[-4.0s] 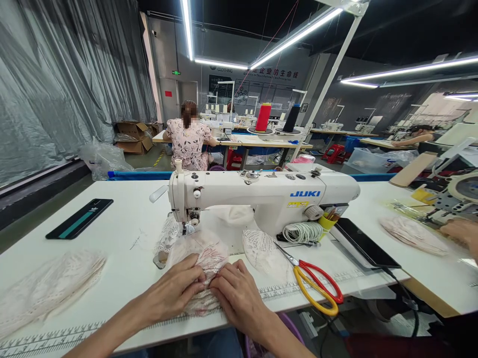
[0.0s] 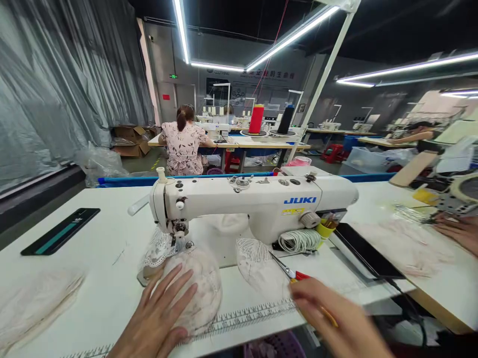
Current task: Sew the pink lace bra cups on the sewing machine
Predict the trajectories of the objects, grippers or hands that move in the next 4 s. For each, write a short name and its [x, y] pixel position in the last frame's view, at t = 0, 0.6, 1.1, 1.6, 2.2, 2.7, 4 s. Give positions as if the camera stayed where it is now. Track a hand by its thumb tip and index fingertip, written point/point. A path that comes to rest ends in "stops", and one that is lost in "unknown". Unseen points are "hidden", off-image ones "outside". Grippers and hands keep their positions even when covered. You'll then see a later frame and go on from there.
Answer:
stack of pink lace bra cups: [193, 290] [183, 284] stops
left hand: [183, 320]/[195, 287] [192, 326]/[198, 288] [192, 296]/[190, 313] [183, 302]/[196, 314] [189, 296]/[191, 303] [183, 306]/[198, 310] [184, 298]/[190, 315]
right hand: [301, 297]/[294, 286] [202, 308]/[195, 308] [206, 299]/[199, 293] [205, 309]/[200, 308] [202, 320]/[200, 310] [205, 310]/[200, 316] [200, 318]/[197, 314]

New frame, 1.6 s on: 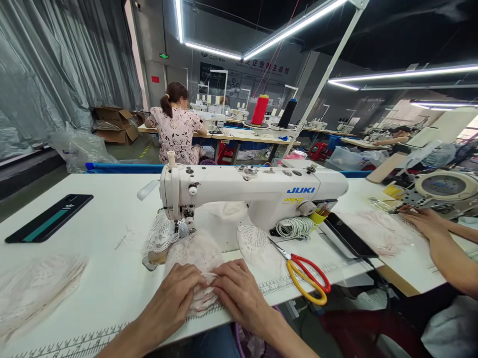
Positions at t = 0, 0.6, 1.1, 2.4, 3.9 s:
left hand: [195, 283]/[207, 293] [200, 278]/[202, 284] [195, 287]/[209, 289] [195, 279]/[201, 294] [197, 287]/[198, 299]
right hand: [217, 288]/[212, 287] [216, 298]/[214, 289] [216, 289]/[212, 295] [212, 296]/[209, 293] [215, 290]/[213, 291]

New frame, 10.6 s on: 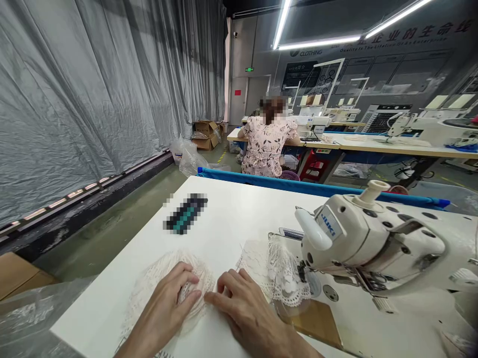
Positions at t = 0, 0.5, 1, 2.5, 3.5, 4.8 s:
left hand: [200, 285]/[198, 288] [199, 286]/[200, 296] [194, 281]/[195, 296] [194, 286]/[192, 296] [193, 278]/[192, 290] [254, 305]/[274, 293]
right hand: [223, 296]/[209, 300] [226, 297]/[206, 291] [214, 284]/[209, 295] [221, 276]/[208, 279] [212, 289]/[206, 288] outside

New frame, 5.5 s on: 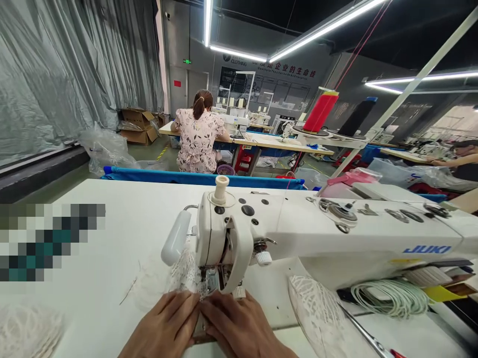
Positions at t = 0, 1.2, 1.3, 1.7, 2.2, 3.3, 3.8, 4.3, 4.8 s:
pale bra cup with scalloped lace: [173, 281] [184, 275] [185, 275] [172, 279] stops
pale pink lace bra cup: [323, 318] [286, 310] [281, 321] [269, 291] hidden hidden hidden hidden hidden
right hand: [208, 322]/[201, 307] [298, 331]/[290, 335] [273, 326]/[264, 328] [221, 294]/[220, 294] [218, 295]/[211, 291] [217, 296]/[210, 290] [219, 298]/[209, 290] [217, 297]/[211, 292] [212, 297]/[205, 296]

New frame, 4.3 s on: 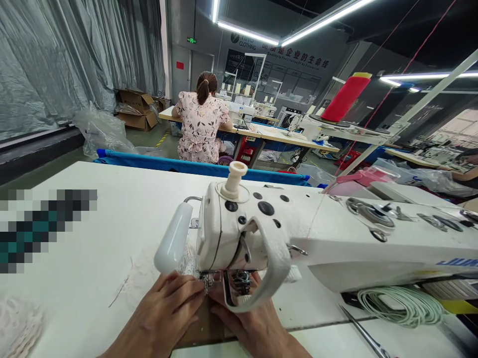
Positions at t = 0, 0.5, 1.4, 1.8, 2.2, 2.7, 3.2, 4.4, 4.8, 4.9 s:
pale bra cup with scalloped lace: [164, 276] [164, 277] [165, 277] [164, 277] [163, 277] [164, 277] [164, 277] [170, 271] [180, 327] outside
left hand: [197, 302]/[206, 304] [200, 309]/[205, 304] [194, 307]/[204, 304] [194, 308]/[208, 302] [197, 306]/[207, 307] [205, 305]/[207, 306] [198, 303]/[206, 303] [195, 285]/[202, 273] [165, 332]/[188, 324] outside
right hand: [217, 299]/[210, 292] [212, 298]/[204, 297] [218, 293]/[209, 284] [217, 300]/[212, 291] [216, 297]/[211, 292] [214, 297]/[212, 290] [216, 302]/[211, 290] [228, 296]/[234, 289] outside/[207, 317] outside

